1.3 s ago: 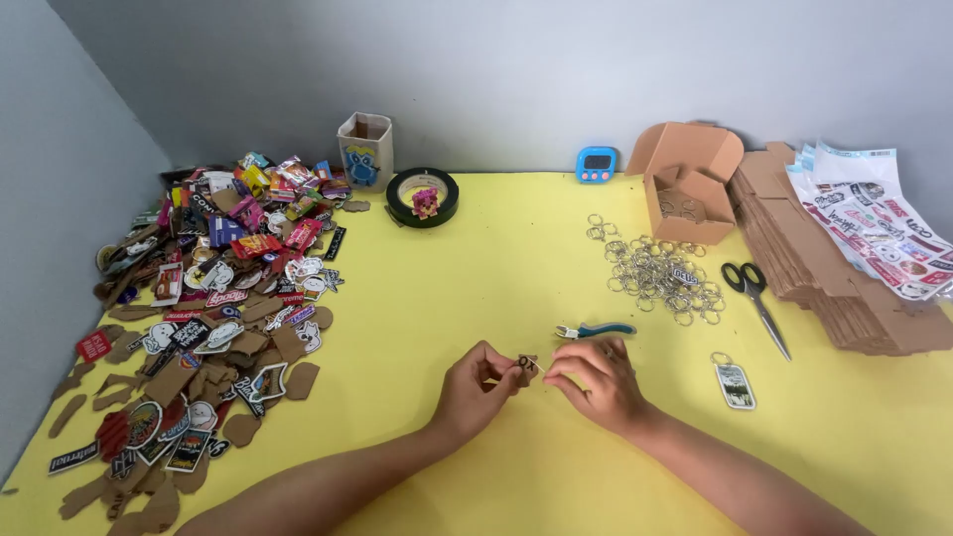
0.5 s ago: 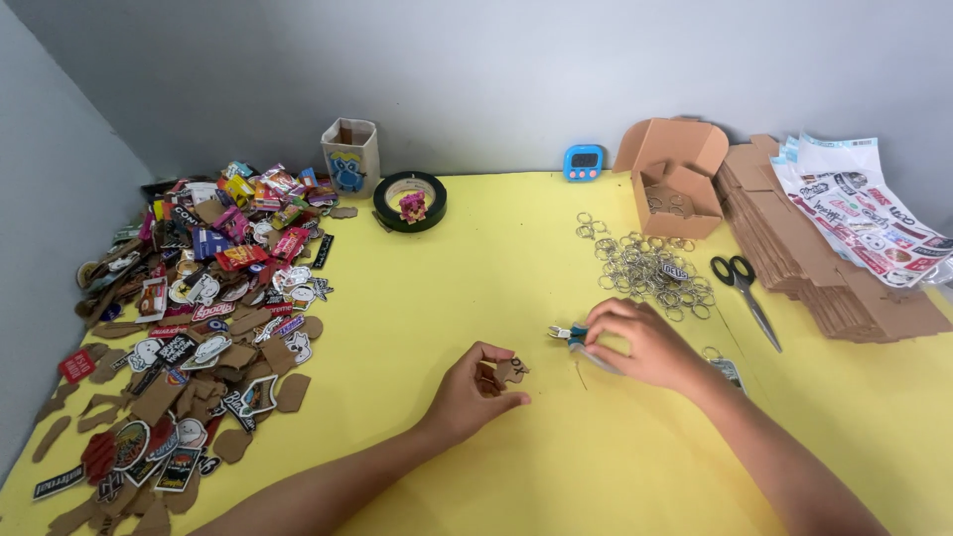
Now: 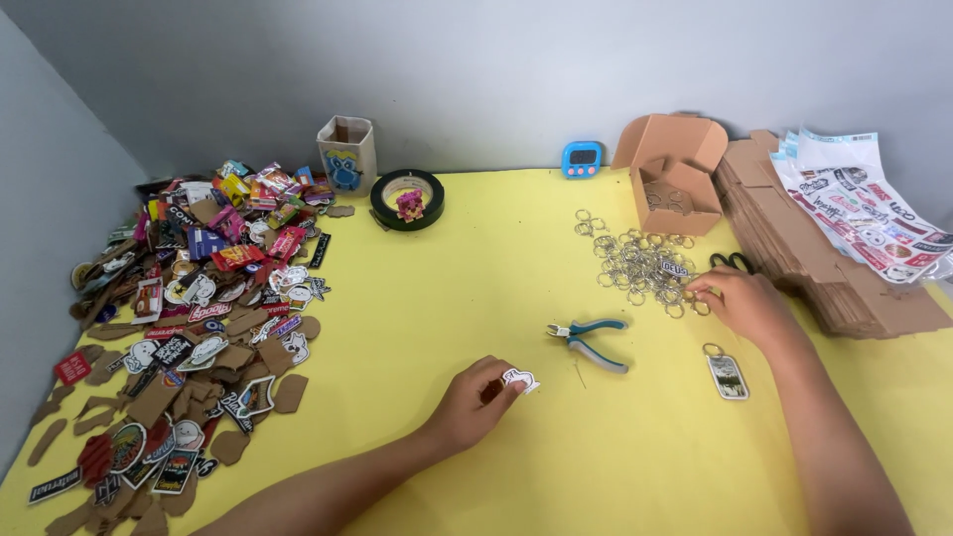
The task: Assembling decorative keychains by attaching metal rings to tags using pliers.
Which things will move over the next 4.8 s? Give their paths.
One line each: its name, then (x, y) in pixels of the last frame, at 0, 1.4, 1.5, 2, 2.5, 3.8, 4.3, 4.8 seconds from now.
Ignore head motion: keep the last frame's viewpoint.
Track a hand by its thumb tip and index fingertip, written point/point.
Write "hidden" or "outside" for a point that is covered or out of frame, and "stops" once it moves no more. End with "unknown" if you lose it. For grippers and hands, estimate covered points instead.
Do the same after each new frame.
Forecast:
white sticker tag with cardboard backing: (520, 380) (520, 382) (520, 382) (525, 391) (519, 403) stops
metal key ring with chain: hidden (674, 305) (664, 304) (650, 314) (589, 350) (544, 390) (543, 390) (538, 385)
left hand: (519, 383)/(520, 392) (521, 385)/(515, 397) (522, 385)/(513, 398) (524, 396)/(532, 387) (527, 409)/(520, 380) (538, 411)/(538, 408) (528, 403)/(529, 395) (527, 393)/(523, 379)
right hand: (702, 295)/(690, 292) (678, 306)/(677, 304) (671, 308)/(673, 309) (659, 323)/(660, 319) (605, 343)/(605, 349) (550, 384)/(556, 392) (554, 381)/(559, 386) (549, 389)/(540, 377)

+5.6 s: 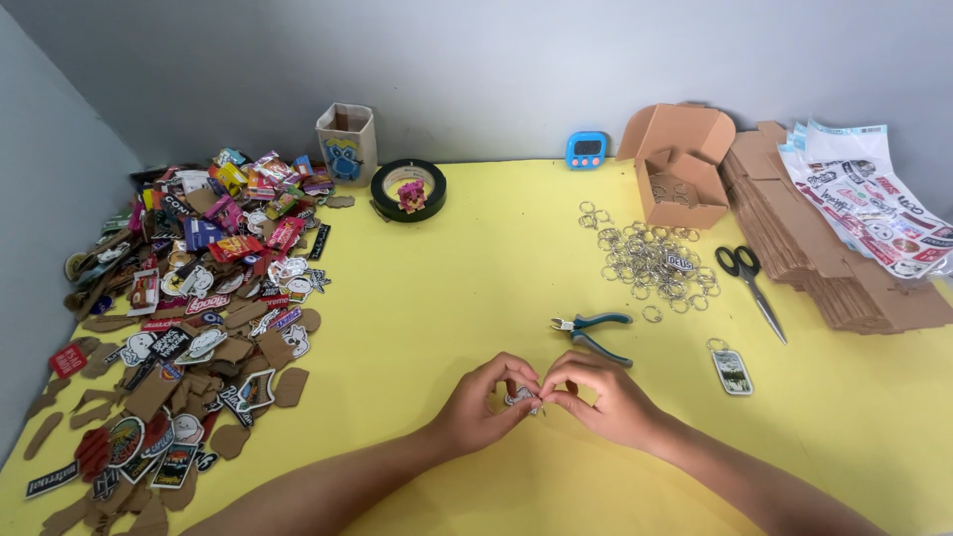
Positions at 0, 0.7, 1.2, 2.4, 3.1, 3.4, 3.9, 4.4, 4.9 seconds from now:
teal-handled pliers: (587, 331) (587, 331) (585, 332) (549, 389) (551, 392) (553, 394) (555, 394) (588, 342) (610, 331)
metal key ring with chain: (538, 396) (537, 393) (526, 385) (523, 380) (526, 385) stops
left hand: (538, 401)/(533, 381) (539, 396)/(537, 400) (521, 377)/(515, 389) (519, 380)/(511, 391) (518, 384)/(518, 394) (514, 390)/(509, 410) (520, 396)/(515, 418) (520, 387)/(522, 409) (524, 382)/(532, 404)
right hand: (545, 395)/(545, 395) (543, 389)/(544, 390) (580, 360)/(588, 311) (549, 402)/(566, 394) (556, 404)/(561, 393) (556, 406)/(563, 395) (565, 389)/(567, 380) (581, 353)/(591, 327) (560, 372)/(558, 353)

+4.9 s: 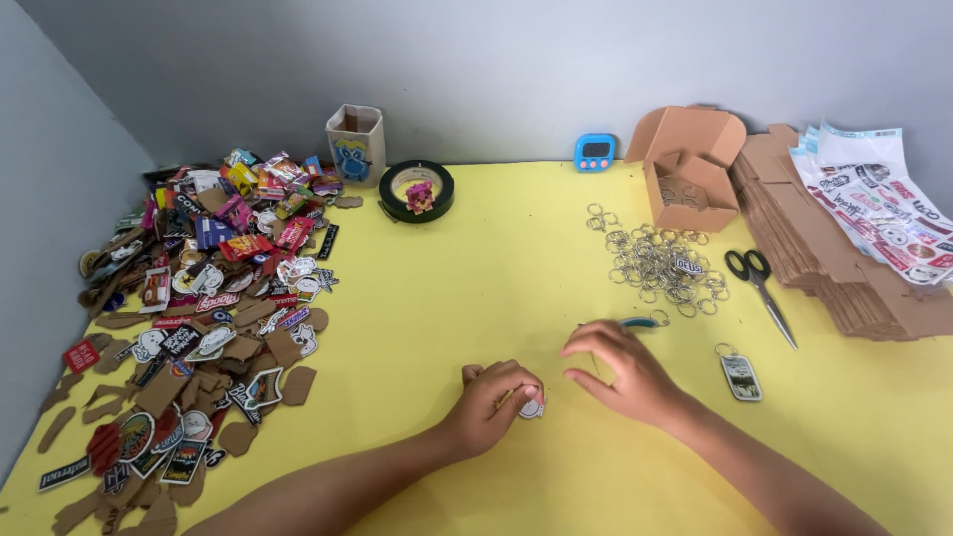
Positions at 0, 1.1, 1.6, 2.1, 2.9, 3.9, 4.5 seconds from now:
left hand: (530, 384)/(539, 407) (534, 390)/(521, 386) (538, 391)/(539, 369) (542, 395)/(540, 372) (535, 388)/(529, 378) (539, 391)/(527, 384) (529, 407)/(531, 388)
right hand: (566, 374)/(565, 355) (543, 394)/(542, 391) (553, 376)/(554, 379) (546, 393)/(553, 380) (547, 390)/(549, 390) (548, 390)/(552, 393) (558, 377)/(561, 378)

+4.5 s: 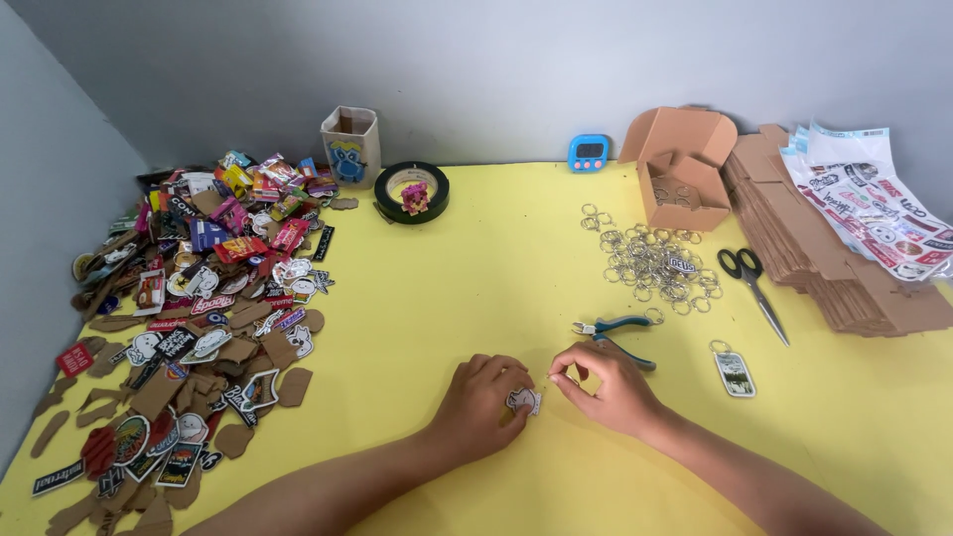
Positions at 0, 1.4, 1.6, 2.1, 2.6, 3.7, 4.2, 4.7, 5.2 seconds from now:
left hand: (525, 407)/(527, 387) (528, 394)/(517, 405) (529, 396)/(518, 406) stops

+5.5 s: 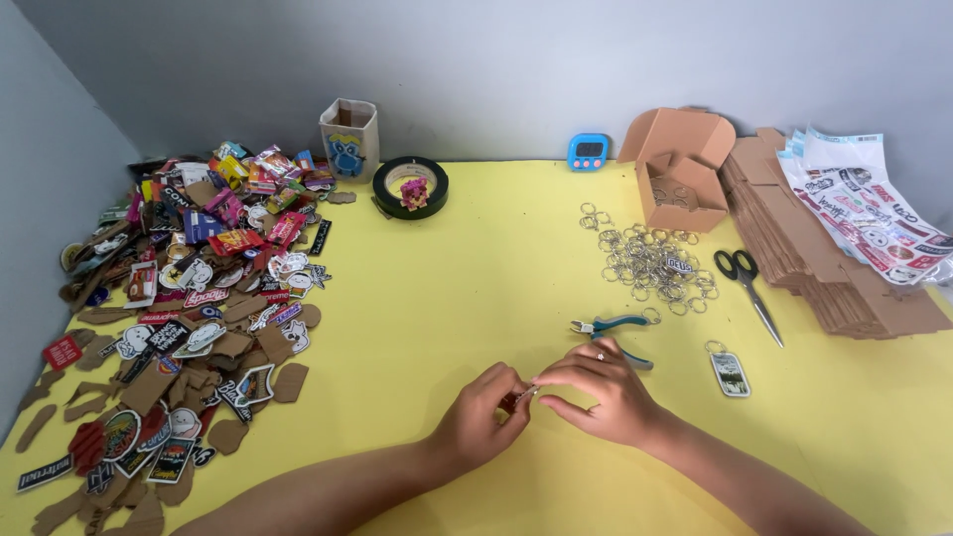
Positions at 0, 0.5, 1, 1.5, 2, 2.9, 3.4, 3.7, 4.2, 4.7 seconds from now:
left hand: (527, 398)/(518, 410) (529, 400)/(523, 409) (529, 402)/(531, 404) (531, 406)/(524, 413) (534, 403)/(525, 411) (535, 398)/(520, 408) (534, 402)/(523, 412) (534, 401)/(524, 413) (540, 397)/(535, 410) (527, 383)/(529, 392)
right hand: (542, 391)/(539, 381) (540, 389)/(540, 383) (538, 390)/(537, 383) (540, 396)/(546, 396) (543, 387)/(547, 392) (546, 393)/(545, 391) (546, 391)/(541, 389) (546, 393)/(549, 394) (542, 397)/(549, 398) (594, 371)/(593, 315)

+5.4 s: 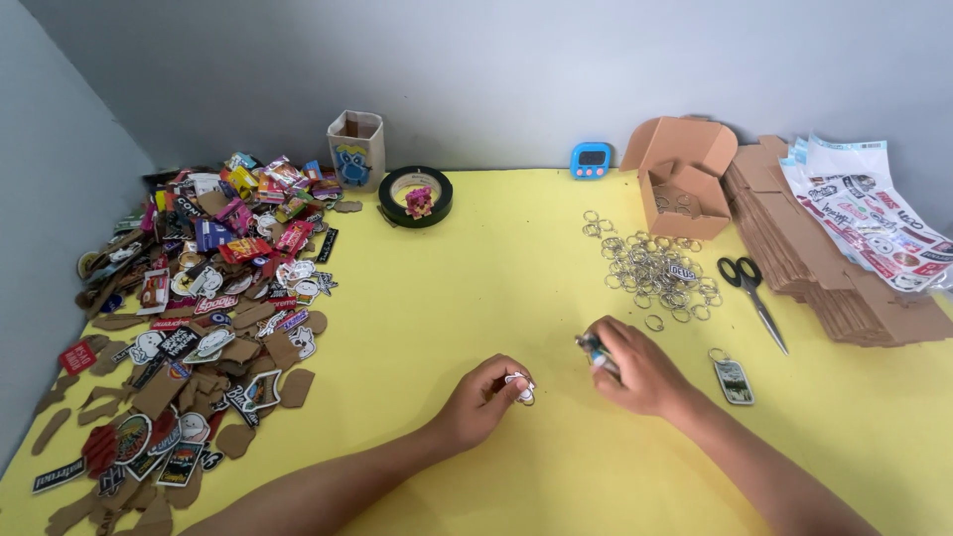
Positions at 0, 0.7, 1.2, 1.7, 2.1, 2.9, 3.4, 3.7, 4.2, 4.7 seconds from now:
white sticker tag with cardboard backing: (520, 387) (527, 407) stops
teal-handled pliers: (596, 351) (560, 398) stops
metal key ring with chain: (527, 399) (532, 420) stops
left hand: (523, 380)/(527, 392) (533, 399)/(535, 411) stops
right hand: (599, 366)/(594, 352) (562, 402)/(557, 383) (563, 402)/(558, 385) (561, 401)/(554, 385) (560, 403)/(554, 386) (562, 406)/(555, 389) (563, 406)/(556, 387) (563, 402)/(556, 386) (565, 403)/(557, 386) (566, 400)/(565, 390)

